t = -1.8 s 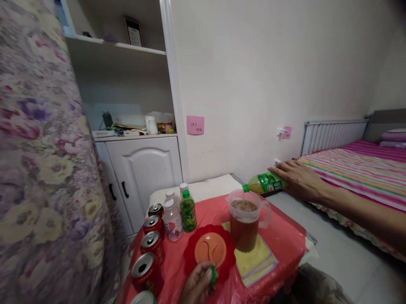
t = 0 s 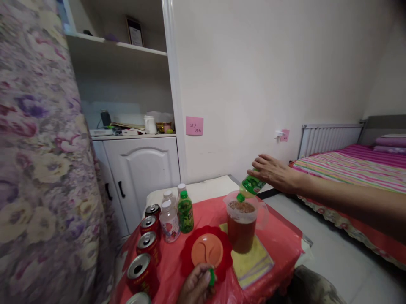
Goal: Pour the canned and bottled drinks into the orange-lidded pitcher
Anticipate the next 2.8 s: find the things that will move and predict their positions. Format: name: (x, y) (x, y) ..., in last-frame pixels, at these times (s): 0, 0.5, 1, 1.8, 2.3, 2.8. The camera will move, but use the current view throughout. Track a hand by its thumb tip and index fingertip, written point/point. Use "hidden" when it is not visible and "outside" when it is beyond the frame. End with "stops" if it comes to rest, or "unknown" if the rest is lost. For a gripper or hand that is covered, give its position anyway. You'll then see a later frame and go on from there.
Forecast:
green tea bottle: (254, 183) (254, 184) (255, 187) (257, 183) (263, 186) (265, 187)
right hand: (258, 176)/(250, 175) (258, 177)/(250, 176) (258, 179)/(249, 176) (266, 177)/(254, 174) (273, 177)/(258, 175) (276, 179)/(261, 176)

